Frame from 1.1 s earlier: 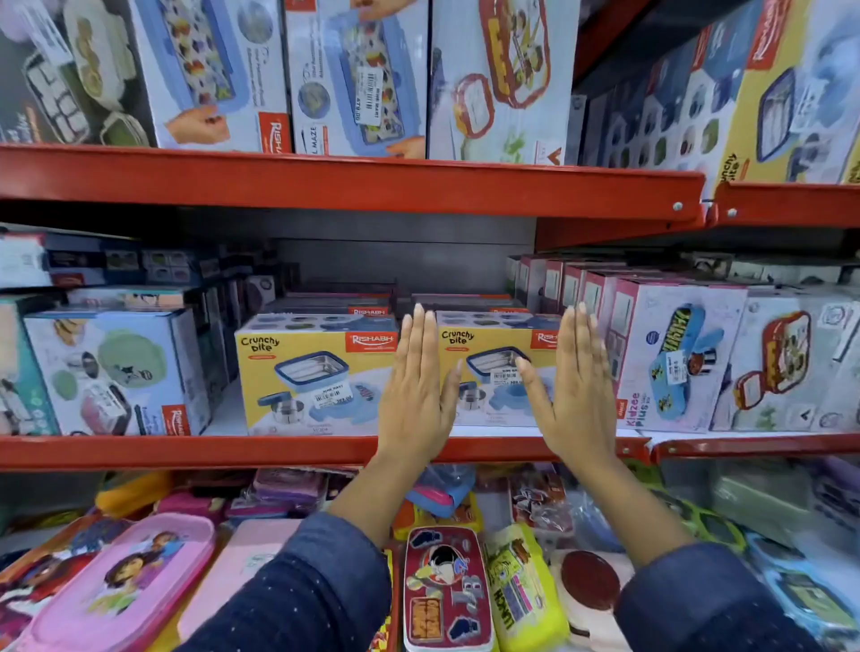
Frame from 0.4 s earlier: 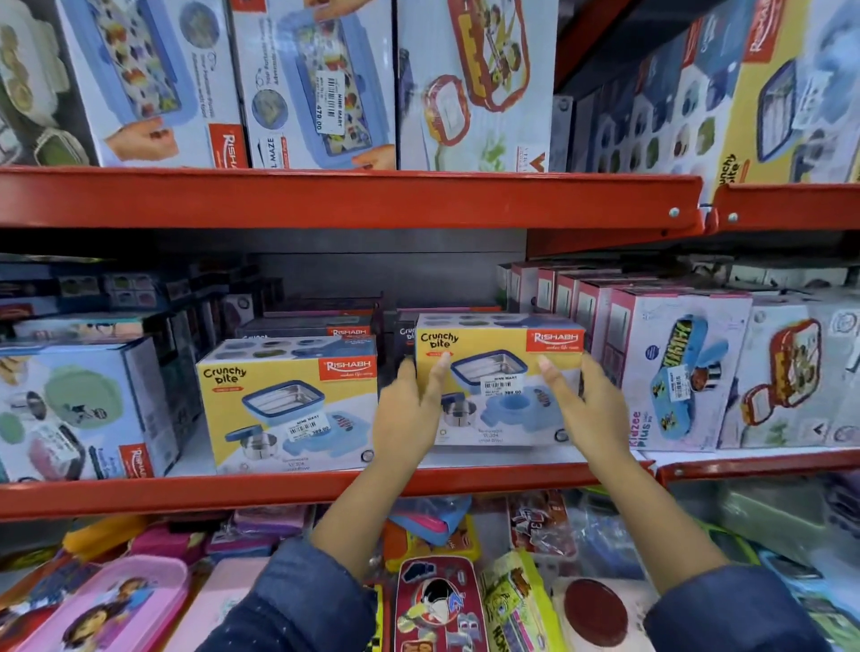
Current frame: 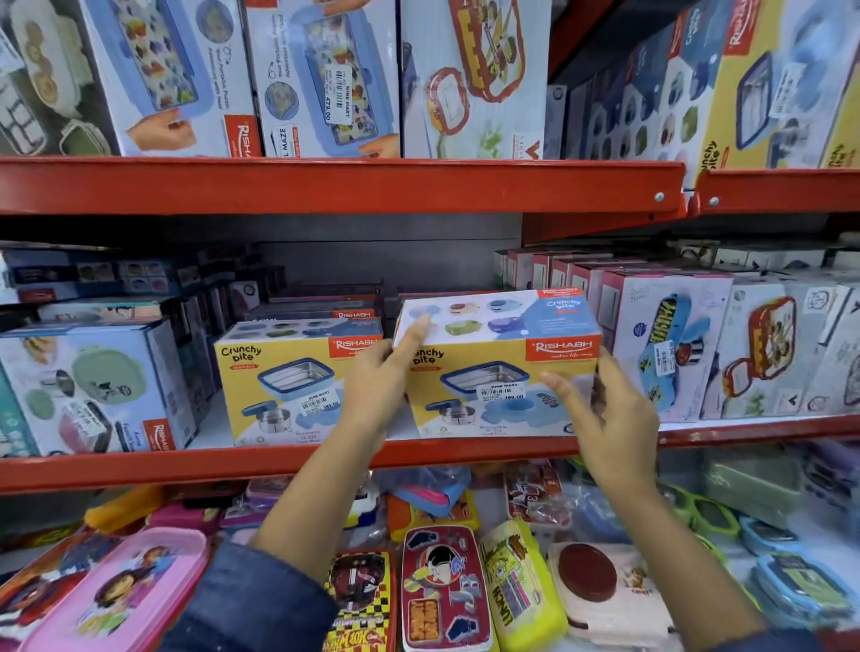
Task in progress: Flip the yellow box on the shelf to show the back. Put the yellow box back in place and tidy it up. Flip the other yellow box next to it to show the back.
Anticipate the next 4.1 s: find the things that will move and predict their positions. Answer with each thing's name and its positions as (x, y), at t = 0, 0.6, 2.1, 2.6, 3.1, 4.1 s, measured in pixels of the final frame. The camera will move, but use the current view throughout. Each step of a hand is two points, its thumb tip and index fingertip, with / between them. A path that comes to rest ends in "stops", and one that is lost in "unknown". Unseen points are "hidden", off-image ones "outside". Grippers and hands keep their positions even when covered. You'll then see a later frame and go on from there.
yellow Crunchy Bite box with dark back: (298, 383) (298, 383) (298, 383) (305, 385) (276, 374) (293, 367)
left hand: (430, 315)/(412, 369) (440, 381)/(437, 357) (365, 436)/(322, 396) (270, 377)/(232, 365) (181, 331)/(195, 373) (235, 395)/(228, 376)
right hand: (548, 377)/(566, 351) (583, 396)/(583, 376) (411, 436)/(459, 383) (349, 373)/(368, 394) (355, 369)/(359, 368) (343, 401)/(372, 345)

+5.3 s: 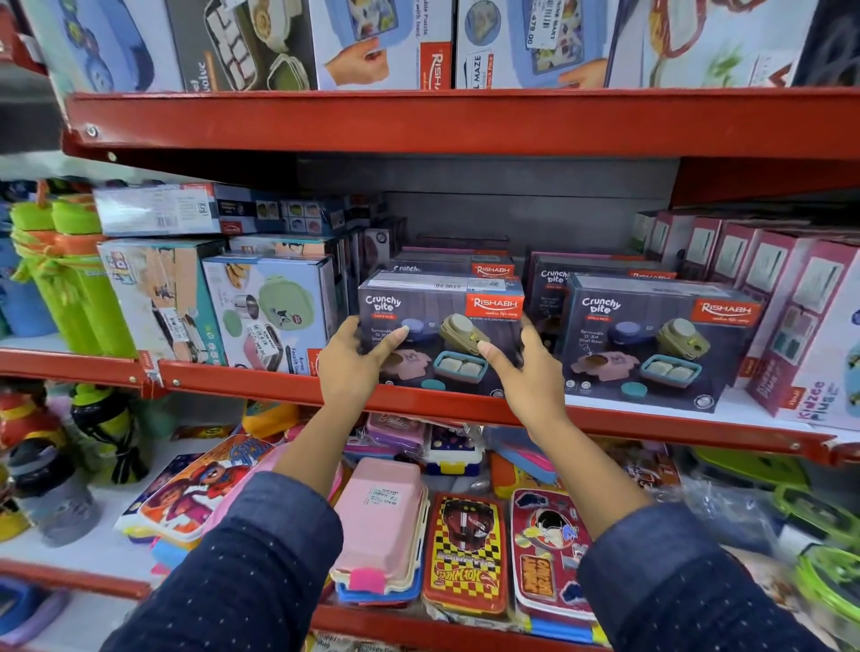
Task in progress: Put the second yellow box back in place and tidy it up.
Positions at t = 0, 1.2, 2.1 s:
left hand: (409, 324)/(378, 333) (631, 366)/(563, 312) (613, 378)/(540, 324)
right hand: (483, 340)/(518, 311) (682, 363)/(751, 331) (674, 377)/(755, 338)

